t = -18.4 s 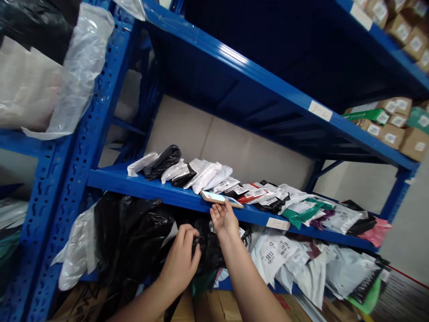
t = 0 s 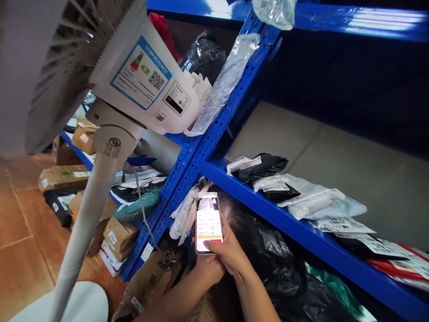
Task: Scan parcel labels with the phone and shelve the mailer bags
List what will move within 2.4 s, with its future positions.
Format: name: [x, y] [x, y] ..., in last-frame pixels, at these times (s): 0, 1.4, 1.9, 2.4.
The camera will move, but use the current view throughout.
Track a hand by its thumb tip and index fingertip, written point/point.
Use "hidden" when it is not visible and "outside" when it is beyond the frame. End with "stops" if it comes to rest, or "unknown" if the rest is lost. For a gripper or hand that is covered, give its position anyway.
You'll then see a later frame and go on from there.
smartphone: [208, 224] [209, 224] [210, 235] [235, 271]
dark mailer bag with white label: [225, 213] [225, 213] [224, 220] [223, 227]
right hand: [202, 244]/[211, 212] [201, 242]/[210, 212] [211, 256]/[217, 219] [251, 299]/[241, 256]

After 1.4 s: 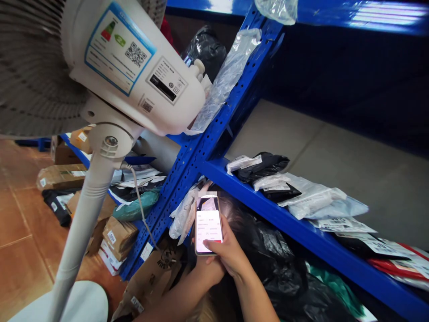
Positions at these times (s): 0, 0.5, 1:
smartphone: [208, 224] [210, 235] [235, 272]
dark mailer bag with white label: [225, 213] [224, 219] [223, 227]
right hand: [201, 243]/[210, 212] [211, 257]/[217, 219] [252, 300]/[241, 256]

